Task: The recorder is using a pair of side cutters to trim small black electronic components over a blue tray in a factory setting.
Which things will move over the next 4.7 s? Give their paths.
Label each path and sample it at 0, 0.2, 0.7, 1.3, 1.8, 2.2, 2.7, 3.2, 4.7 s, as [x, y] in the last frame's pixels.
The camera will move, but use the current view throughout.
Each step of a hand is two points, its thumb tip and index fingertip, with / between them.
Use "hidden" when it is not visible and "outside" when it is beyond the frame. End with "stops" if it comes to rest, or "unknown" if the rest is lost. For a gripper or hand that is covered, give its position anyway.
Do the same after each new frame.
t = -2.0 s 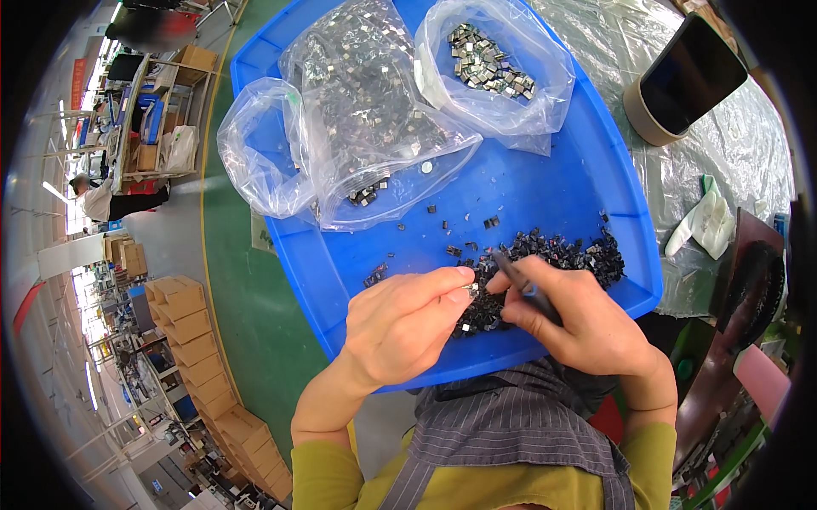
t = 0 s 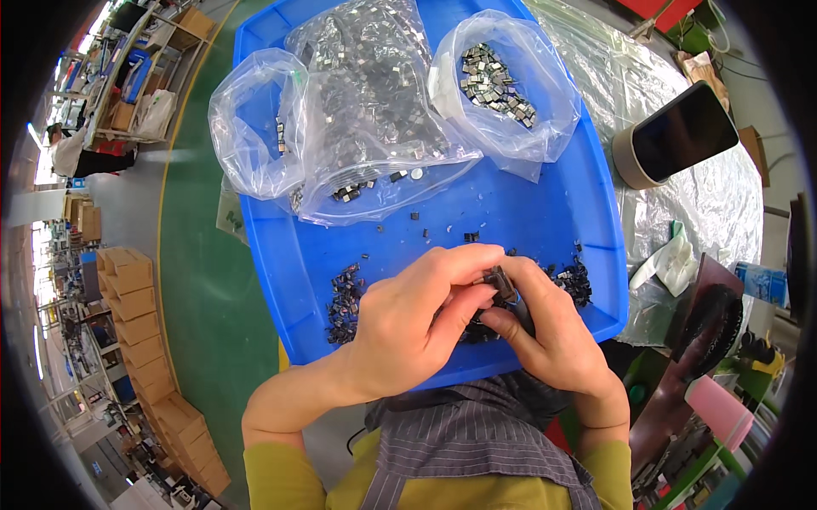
side cutters: [506, 291] [510, 290] [512, 290] [507, 292] [507, 292] [506, 292] [505, 292] [505, 292] [511, 309]
left hand: [481, 285]/[492, 245] [486, 288]/[495, 246] [487, 287]/[492, 239] [480, 289]/[492, 244] [481, 290]/[494, 247] [477, 289]/[497, 246] [476, 291]/[493, 247] [473, 290]/[495, 249] [489, 302]/[511, 272]
right hand: [485, 316]/[483, 262] [484, 319]/[484, 258] [486, 321]/[486, 265] [484, 319]/[482, 251] [484, 323]/[482, 258] [483, 321]/[484, 257] [485, 320]/[483, 261] [485, 321]/[484, 263] [489, 326]/[497, 298]

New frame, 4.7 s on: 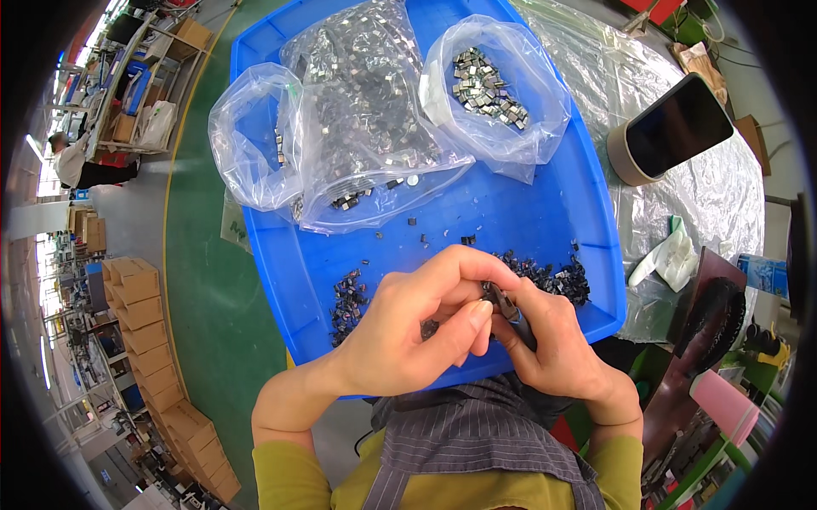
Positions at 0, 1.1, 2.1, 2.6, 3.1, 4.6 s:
side cutters: [508, 309] [491, 313] [489, 306] [482, 304] stops
small black electronic component: [486, 292] [470, 297] [468, 287] [464, 281] stops
left hand: [483, 303]/[504, 273] [461, 303]/[467, 248] [452, 291]/[451, 271] [449, 281]/[445, 268] [444, 275]/[441, 266] [448, 289]/[452, 271]
right hand: [488, 326]/[494, 299] [481, 345]/[476, 317] [480, 340]/[478, 310] [473, 340]/[471, 309] [468, 341]/[477, 313] [471, 339]/[468, 305]

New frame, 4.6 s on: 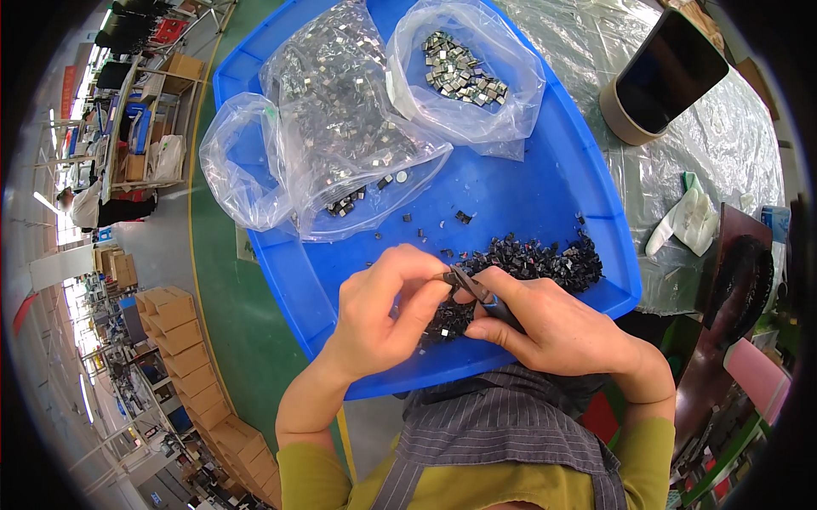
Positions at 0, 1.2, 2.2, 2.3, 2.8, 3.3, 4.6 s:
side cutters: [483, 295] [485, 307] [480, 283] [481, 283] [477, 284] [477, 286] [476, 267]
small black electronic component: [449, 278] [453, 302] [432, 287] [431, 285] [434, 285] [435, 288] [417, 268]
left hand: [440, 285]/[440, 266] [445, 308]/[448, 297] [420, 254]/[445, 261] [420, 255]/[446, 260] [419, 265]/[444, 259] [419, 271]/[444, 262] [400, 256]/[420, 239]
right hand: [473, 332]/[469, 297] [492, 332]/[479, 303] [517, 279]/[481, 238] [519, 278]/[482, 236] [516, 276]/[483, 236] [517, 278]/[485, 235] [523, 276]/[482, 220]

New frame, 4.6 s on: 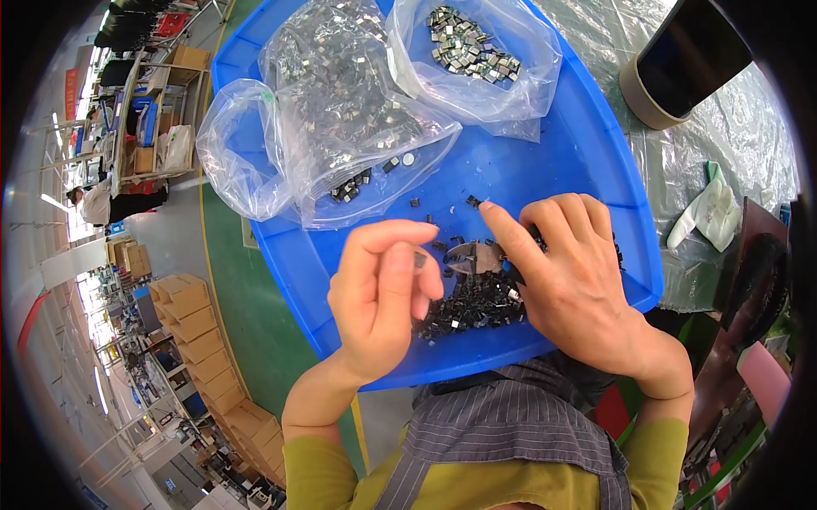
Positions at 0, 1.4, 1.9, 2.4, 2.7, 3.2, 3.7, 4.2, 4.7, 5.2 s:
side cutters: [486, 258] [484, 273] [495, 261] [501, 267] [499, 267] [496, 270] [494, 275] [493, 267] stops
small black electronic component: [420, 260] [442, 266] [447, 290] [439, 270] [449, 270] [448, 277] [449, 278] [451, 272] [450, 274] [452, 267]
left hand: [402, 247]/[424, 229] [412, 247]/[449, 242] [411, 279]/[441, 263] [423, 282]/[440, 244] [437, 283]/[444, 246] [439, 290]/[447, 248] [445, 294]/[449, 249] [443, 287]/[450, 243] [448, 291]/[450, 245] [444, 285]/[449, 242]
right hand: [537, 266]/[492, 207] [521, 266]/[507, 246] [518, 276]/[502, 242] [527, 275]/[496, 230] [530, 273]/[500, 226] [530, 267]/[507, 237] [523, 283]/[507, 260] [525, 266]/[507, 236] [525, 280]/[510, 257] [526, 267]/[510, 235]

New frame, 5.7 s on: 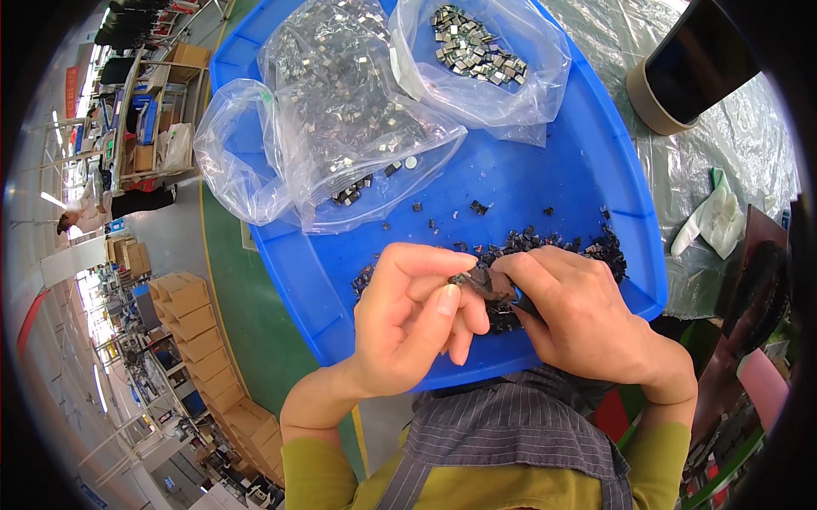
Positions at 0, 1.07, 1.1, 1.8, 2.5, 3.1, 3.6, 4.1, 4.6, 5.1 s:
side cutters: [497, 286] [502, 289] [502, 289] [504, 310] [504, 296] [518, 290] [511, 305] [505, 272] [481, 284] [495, 271]
small black electronic component: [457, 279] [459, 288] [459, 288] [468, 299] [469, 287] [466, 291] [474, 295] hidden hidden hidden
left hand: [445, 292]/[459, 251] [440, 301]/[448, 262] [441, 302]/[449, 261] [458, 306]/[480, 243] [463, 293]/[458, 276] [445, 288]/[448, 286] [459, 296]/[460, 291] [444, 177]/[448, 159] [442, 271]/[450, 255] [387, 176]/[392, 149]
right hand: [520, 302]/[509, 274] [512, 311]/[497, 278] [512, 311]/[497, 279] [499, 347]/[493, 322] [498, 335]/[501, 311] [507, 325]/[496, 297] [509, 337]/[501, 302] [517, 300]/[515, 253] [536, 298]/[512, 264] [529, 298]/[511, 256]

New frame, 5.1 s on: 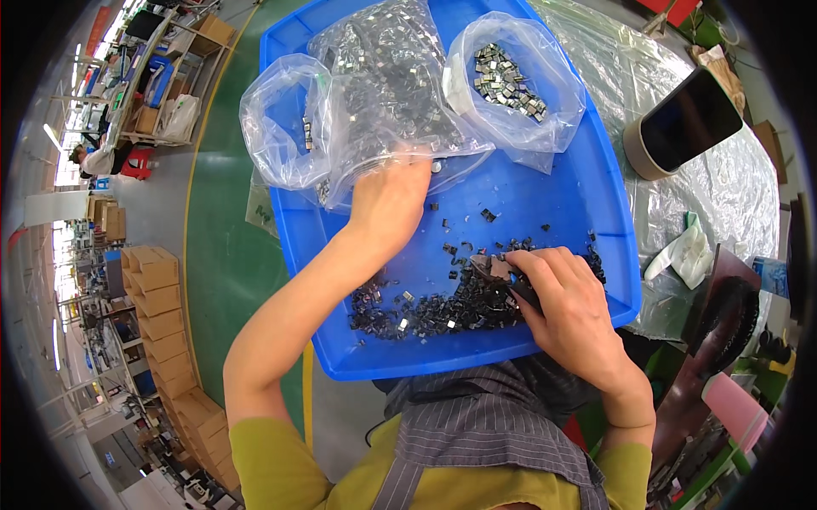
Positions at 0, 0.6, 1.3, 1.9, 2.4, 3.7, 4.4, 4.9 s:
side cutters: [499, 269] [506, 269] [517, 264] [517, 263] [516, 264] [511, 280] [497, 285] [497, 285]
small black electronic component: hidden [457, 219] [488, 246] [490, 247] [490, 248] [477, 263] [469, 257] [477, 260]
left hand: [411, 176]/[421, 154] [446, 229]/[444, 208] [477, 255]/[484, 212] [480, 259]/[486, 211] [481, 260]/[488, 217] [465, 267]/[466, 236] [453, 254]/[452, 237] [462, 260]/[453, 241]
right hand: [524, 298]/[515, 257] [514, 287]/[503, 245] [506, 289]/[500, 229] [504, 290]/[502, 232] [503, 291]/[502, 238] [499, 308]/[496, 277] [497, 314]/[488, 283] [493, 321]/[487, 286]

